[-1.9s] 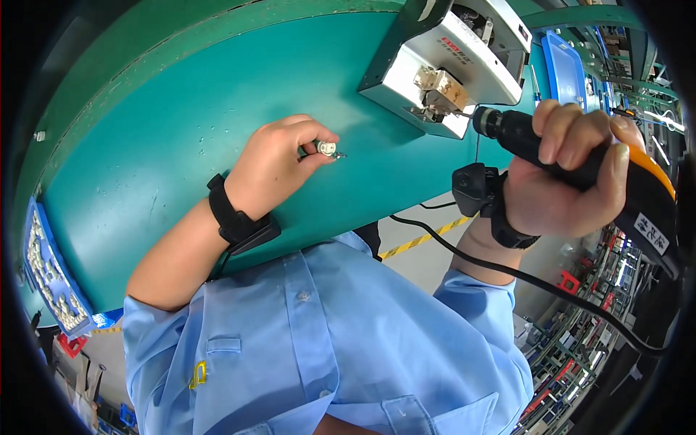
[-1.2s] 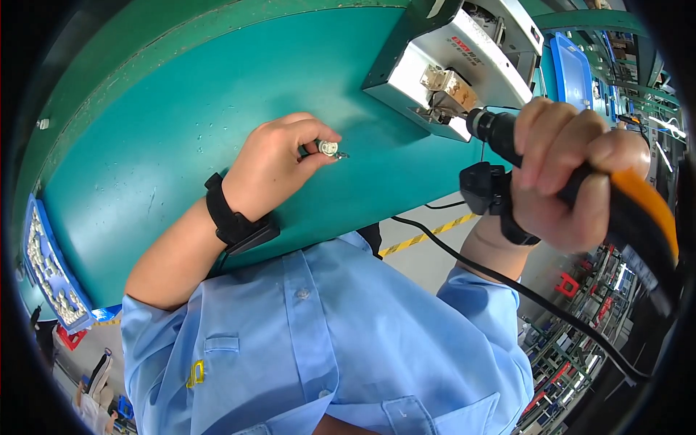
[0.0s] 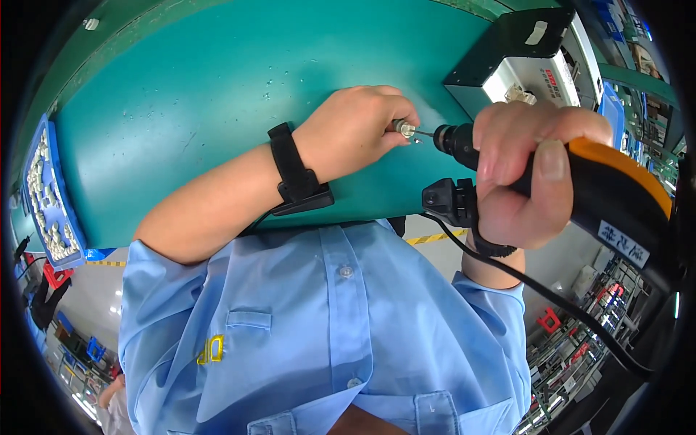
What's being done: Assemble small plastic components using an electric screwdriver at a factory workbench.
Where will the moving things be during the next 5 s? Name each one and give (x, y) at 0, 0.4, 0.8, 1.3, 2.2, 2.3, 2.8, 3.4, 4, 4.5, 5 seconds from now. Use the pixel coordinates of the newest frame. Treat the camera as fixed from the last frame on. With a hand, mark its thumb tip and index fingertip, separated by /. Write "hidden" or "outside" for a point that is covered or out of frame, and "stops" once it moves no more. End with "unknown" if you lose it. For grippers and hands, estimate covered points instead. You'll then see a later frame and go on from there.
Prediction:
black and orange electric screwdriver: (549, 174) (610, 246) (598, 238) (627, 247) (624, 223) (631, 168) (599, 184) (582, 164) (591, 160) (567, 151) (593, 225)
white lamp socket with metal bracket: (406, 130) (407, 74) outside outside hidden hidden hidden hidden hidden hidden hidden
white lamp socket with metal bracket: (91, 23) (91, 23) (91, 23) outside (397, 112) (403, 118) (424, 119) (424, 121) (422, 119) (423, 117) (432, 129)
left hand: (401, 140)/(409, 125) (408, 91)/(410, 79) outside outside (394, 128)/(407, 109) (399, 130)/(410, 114) (421, 133)/(427, 116) (421, 134)/(428, 117) (421, 132)/(428, 116) (421, 130)/(427, 115) (434, 143)/(440, 126)
right hand: (557, 153)/(550, 119) (645, 279)/(656, 246) (634, 250)/(638, 211) (656, 274)/(669, 233) (618, 232)/(627, 220) (647, 156)/(648, 141) (633, 183)/(629, 140) (591, 148)/(576, 104) (565, 113)/(550, 82) (589, 138)/(571, 77) (640, 267)/(641, 218)

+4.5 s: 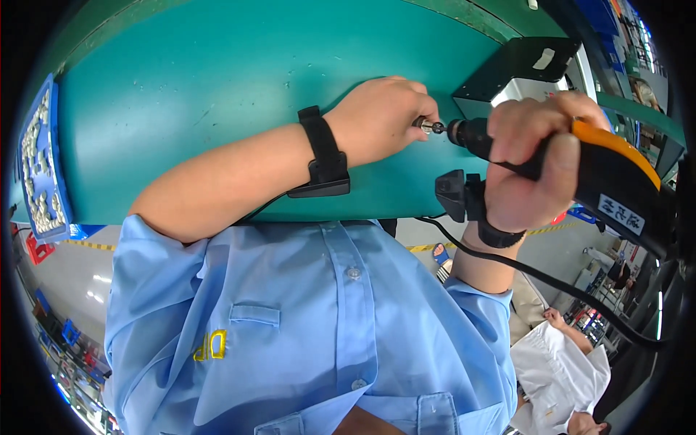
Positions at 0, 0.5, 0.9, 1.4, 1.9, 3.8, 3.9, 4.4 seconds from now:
black and orange electric screwdriver: (560, 163) (580, 236) (577, 234) (576, 233) (549, 197) (539, 202) (539, 201) (534, 209)
white lamp socket with metal bracket: (425, 125) (433, 137) (428, 126) (417, 118) (420, 118) (419, 121) stops
left hand: (421, 137)/(428, 124) (434, 150)/(441, 135) (421, 135)/(431, 123) (415, 130)/(423, 115) (414, 128)/(425, 115) (413, 131)/(426, 119) (413, 131)/(426, 119) (416, 134)/(431, 123)
right hand: (581, 153)/(569, 99) (624, 275)/(626, 231) (609, 315)/(632, 214) (616, 329)/(645, 209) (588, 300)/(630, 161) (575, 324)/(609, 190) (575, 321)/(608, 188) (579, 312)/(579, 206)

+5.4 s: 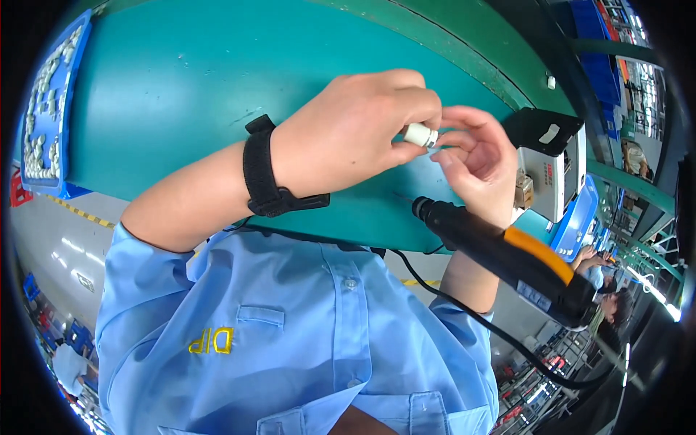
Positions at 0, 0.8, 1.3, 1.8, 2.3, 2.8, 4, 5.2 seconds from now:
white lamp socket with metal bracket: (420, 136) (354, 119) (343, 89) (267, 87) (52, 195) (47, 202) hidden hidden
left hand: (410, 142)/(422, 126) (350, 129)/(347, 111) (337, 101)/(326, 85) (263, 100)/(248, 84) (52, 188)/(52, 184) (48, 204)/(47, 198) unknown
right hand: (445, 145)/(452, 109) (364, 120)/(365, 102) (355, 94)/(344, 71) (333, 68)/(326, 53) (623, 239)/(636, 174) outside unknown

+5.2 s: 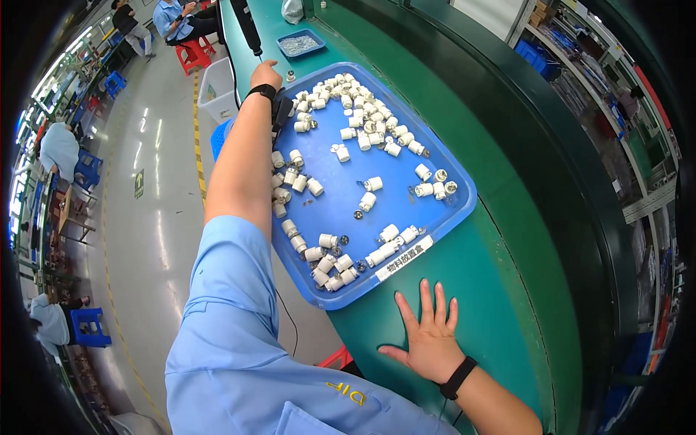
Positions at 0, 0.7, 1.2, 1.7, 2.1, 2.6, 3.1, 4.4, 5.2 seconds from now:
pile of white lamp sockets: (357, 163) (358, 165) (359, 186) (362, 191) (375, 207) (369, 197) (379, 194) (372, 205) (386, 211)
left hand: (283, 74)/(280, 67) (385, 125)/(374, 98) (309, 131)/(294, 102) (320, 149)/(294, 122) (359, 172)/(337, 133) (332, 101)/(300, 93) (368, 80)/(355, 72) (292, 157)/(288, 144) (322, 105)/(318, 106)

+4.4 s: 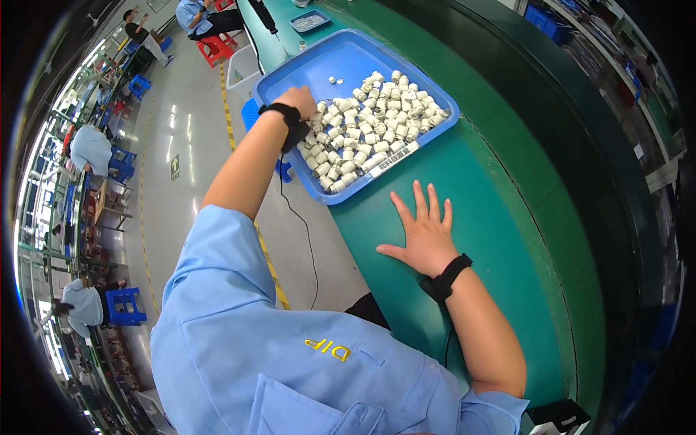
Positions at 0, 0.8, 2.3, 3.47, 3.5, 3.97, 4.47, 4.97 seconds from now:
left hand: (307, 105)/(304, 97) (331, 65)/(328, 67) (283, 51)/(281, 47) (362, 171)/(370, 144) (366, 179)/(374, 151) (374, 164)/(373, 148) (309, 87)/(318, 94) (349, 90)/(350, 97)
right hand: (382, 249)/(398, 194) (384, 253)/(401, 198) (380, 259)/(394, 199) (390, 244)/(403, 191) (392, 243)/(404, 192) outside unknown

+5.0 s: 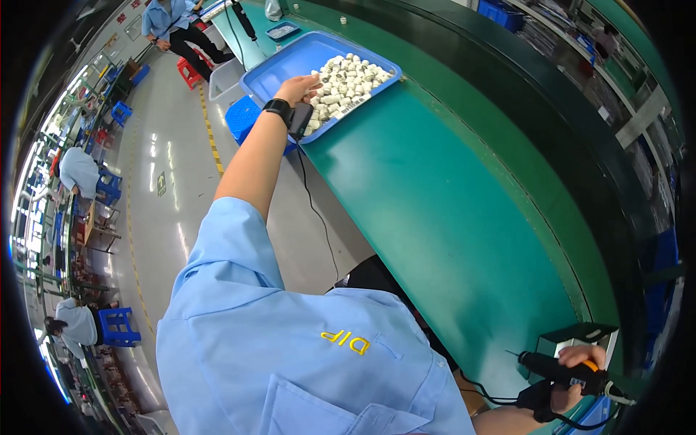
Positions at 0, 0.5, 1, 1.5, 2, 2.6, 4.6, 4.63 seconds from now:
black and orange electric screwdriver: (563, 372) (548, 351) (547, 353) (537, 390) (548, 417) (573, 423) (585, 359) (585, 359)
white lamp socket with metal bracket: hidden hidden (345, 60) (525, 242) (527, 255) (529, 249) stops
white lamp socket with metal bracket: hidden hidden hidden (511, 233) (519, 245) (505, 304) (521, 307) (521, 307)
left hand: (314, 72)/(315, 79) (279, 53)/(276, 59) (345, 45)/(352, 52) (527, 245)/(527, 246) (522, 258)/(532, 252) (497, 306)/(511, 304) (514, 317)/(529, 307) (515, 318)/(531, 307)
right hand: (573, 396)/(598, 338) (547, 372)/(581, 324) (551, 365)/(578, 320) (541, 384)/(560, 357) (555, 404)/(575, 385) (595, 424)/(607, 405) (620, 359)/(618, 333) (621, 357)/(618, 331)

